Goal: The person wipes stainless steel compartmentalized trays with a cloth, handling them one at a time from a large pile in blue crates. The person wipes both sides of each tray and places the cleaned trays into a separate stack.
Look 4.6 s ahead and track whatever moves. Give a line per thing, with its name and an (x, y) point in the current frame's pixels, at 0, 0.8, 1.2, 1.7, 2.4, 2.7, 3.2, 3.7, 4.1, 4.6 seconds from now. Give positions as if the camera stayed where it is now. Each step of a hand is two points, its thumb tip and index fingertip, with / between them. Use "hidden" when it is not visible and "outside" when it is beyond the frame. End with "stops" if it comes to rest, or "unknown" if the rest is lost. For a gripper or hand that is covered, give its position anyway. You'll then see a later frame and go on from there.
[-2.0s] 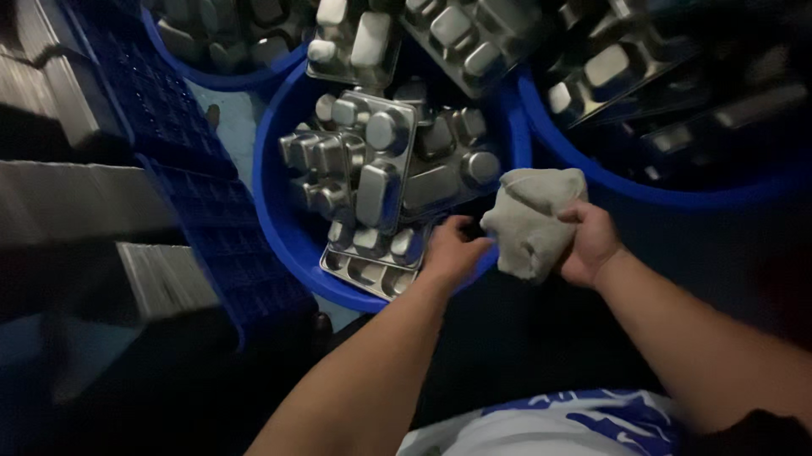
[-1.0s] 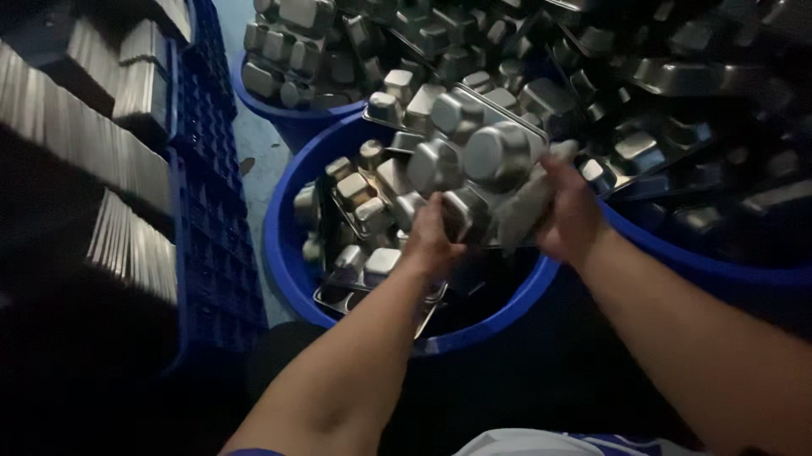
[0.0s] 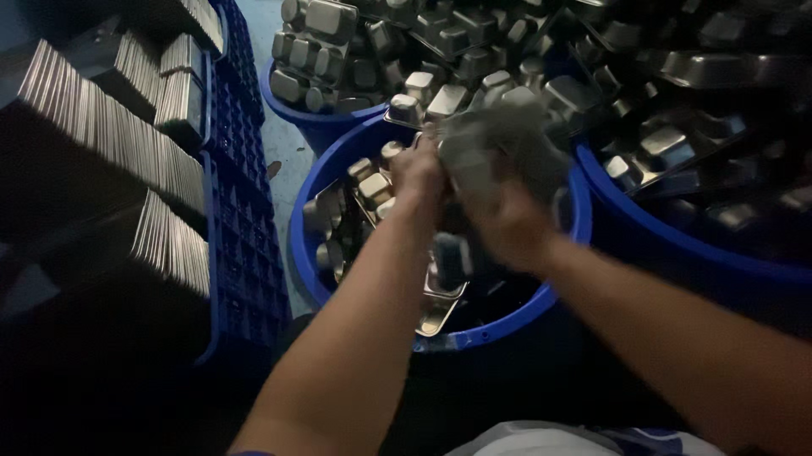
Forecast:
grey wiping cloth: (501, 152) (588, 108) (612, 146) (584, 143) (484, 158) (477, 170) (527, 157) (437, 167) (397, 145) (477, 116)
steel compartment tray: (488, 171) (526, 104) (479, 130) (484, 141) (524, 184) (507, 169) (465, 166) (337, 126) (297, 132) (389, 107)
left hand: (427, 130)/(440, 156) (438, 166)/(440, 183) (391, 145)/(385, 136) (421, 166)/(452, 157) (422, 172)/(455, 158) (410, 157)/(459, 151) (379, 169)/(418, 153) (278, 182)/(289, 177) (255, 195)/(272, 180) (357, 161)/(358, 152)
right hand: (470, 185)/(474, 164) (622, 32)/(571, 48) (604, 118)/(612, 122) (541, 175)/(556, 163) (458, 174)/(467, 166) (488, 189)/(496, 170) (534, 136)/(544, 141) (412, 137)/(412, 139) (369, 125)/(371, 123) (454, 112)/(450, 99)

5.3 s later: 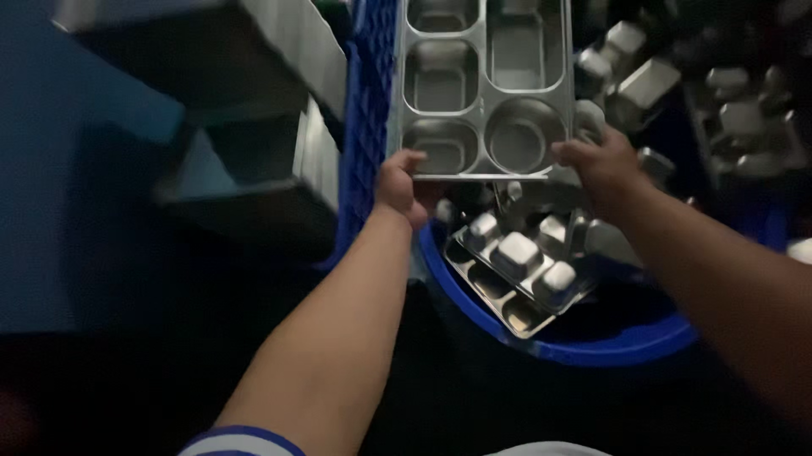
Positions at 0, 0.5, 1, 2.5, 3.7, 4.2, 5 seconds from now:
grey wiping cloth: (577, 146) (715, 309) outside outside (531, 202) (477, 124) outside
steel compartment tray: (482, 76) (594, 178) (782, 354) (749, 360) (521, 190) (269, 140) outside
left hand: (419, 153)/(434, 148) (465, 259)/(480, 240) outside outside (406, 161)/(445, 154) (146, 141)/(196, 119) outside
right hand: (556, 144)/(560, 128) (762, 232)/(680, 208) outside outside/(781, 347) (501, 217)/(526, 202) (508, 16)/(498, 35) outside

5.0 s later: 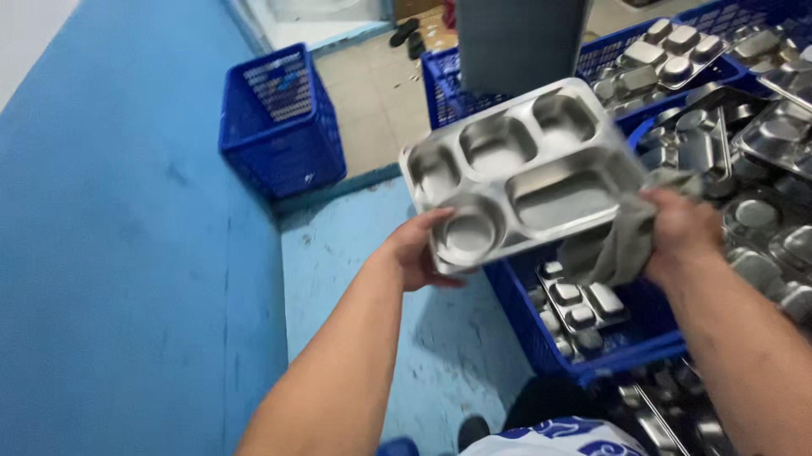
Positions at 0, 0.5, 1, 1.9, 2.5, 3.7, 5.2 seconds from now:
grey wiping cloth: (622, 238) outside outside (597, 235) (638, 428) outside outside
steel compartment tray: (523, 175) outside outside outside hidden hidden hidden
steel compartment tray: hidden hidden hidden (799, 396) (799, 396) outside (710, 242)
left hand: (446, 210)/(467, 225) outside outside (590, 243)/(597, 252) (636, 370)/(622, 371) (714, 432)/(721, 431) (731, 397)/(716, 392)
right hand: (650, 186)/(643, 189) outside outside (625, 283)/(581, 261) outside outside outside

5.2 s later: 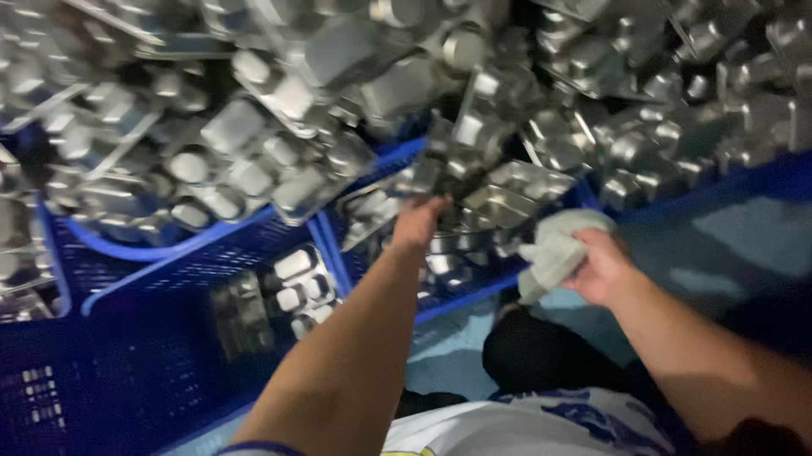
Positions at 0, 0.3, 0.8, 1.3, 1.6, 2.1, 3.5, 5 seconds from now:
grey wiping cloth: (558, 251) (555, 218) (548, 198) (544, 122) (467, 154) (368, 245) (599, 213) (677, 305)
steel compartment tray: (488, 108) (488, 108) (498, 118) (533, 168) (495, 177) (412, 263) (404, 266) (622, 181)
left hand: (446, 201)/(440, 199) (442, 97)/(425, 107) (492, 113)/(492, 109) (522, 117)/(523, 118) (404, 123)/(464, 105) (232, 174)/(329, 109) (180, 221)/(303, 128) (451, 282)/(400, 201)
right hand: (576, 231)/(557, 231) (577, 205)/(553, 205) (576, 176)/(548, 175) (551, 163)/(531, 162) (477, 256)/(477, 152) (443, 359)/(415, 288) (675, 267)/(586, 201) (670, 224)/(647, 222)

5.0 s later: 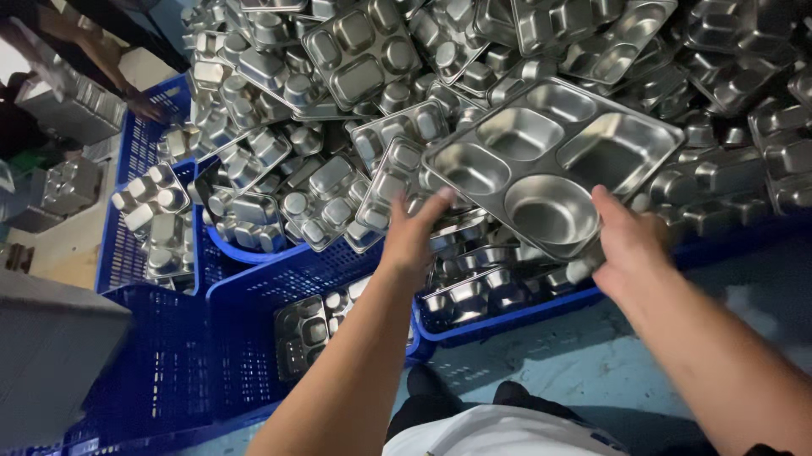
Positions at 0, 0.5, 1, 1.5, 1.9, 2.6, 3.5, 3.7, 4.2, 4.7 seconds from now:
grey wiping cloth: (609, 247) (652, 111) (589, 150) (509, 208) (447, 231) (236, 250) (169, 322) (316, 264) (480, 258) (544, 223)
steel compartment tray: (554, 162) (493, 170) (530, 213) (516, 236) (447, 204) (69, 360) outside outside hidden hidden
left hand: (455, 199)/(434, 175) (394, 179)/(432, 172) (434, 191)/(466, 186) (437, 188)/(461, 184) (352, 176)/(395, 170) outside (56, 377)/(121, 283) (252, 263)/(290, 227) (496, 209)/(505, 216) (552, 190)/(552, 187)
right hand: (591, 190)/(587, 197) (576, 155)/(585, 177) (571, 144)/(593, 115) (499, 199)/(485, 196) (456, 280)/(452, 270) (240, 231)/(230, 231) (168, 226)/(146, 223) (374, 209)/(352, 196) (464, 264)/(481, 222) (554, 230)/(559, 218)

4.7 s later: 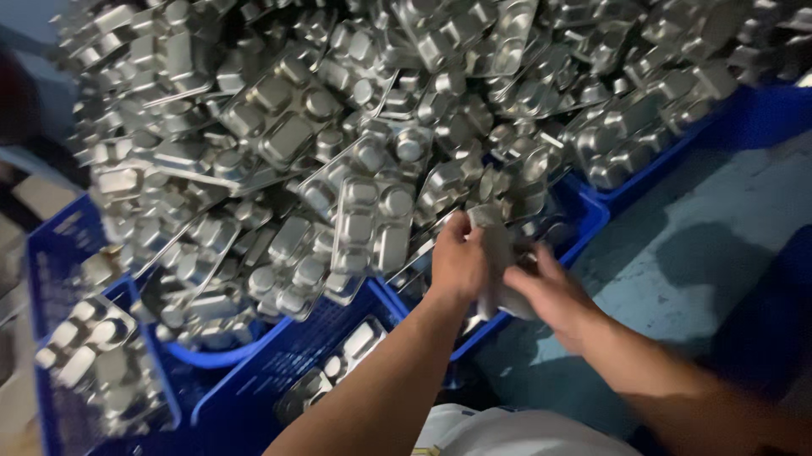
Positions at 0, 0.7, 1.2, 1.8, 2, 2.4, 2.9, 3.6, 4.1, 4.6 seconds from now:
grey wiping cloth: (495, 260) (619, 231) (620, 231) (611, 170) (605, 142) (564, 128) (595, 126) (582, 176) (575, 189) (599, 189)
steel compartment tray: hidden (545, 196) (503, 193) (521, 143) (519, 130) (536, 230) (568, 195) (545, 188) (505, 173) (536, 160)
left hand: (488, 230)/(487, 225) (563, 234)/(549, 229) (518, 216)/(505, 220) (446, 172)/(464, 166) (450, 189)/(458, 192) (509, 135)/(503, 146) (553, 132)/(584, 134) (486, 122)/(518, 111) (424, 128)/(451, 116) (465, 138)/(493, 116)
right hand: (507, 263)/(504, 247) (636, 215)/(616, 219) (636, 222)/(618, 229) (621, 149)/(595, 153) (600, 119)/(574, 118) (581, 151)/(559, 146) (624, 132)/(596, 108) (579, 229)/(566, 158) (595, 230)/(577, 178) (578, 193)/(568, 153)

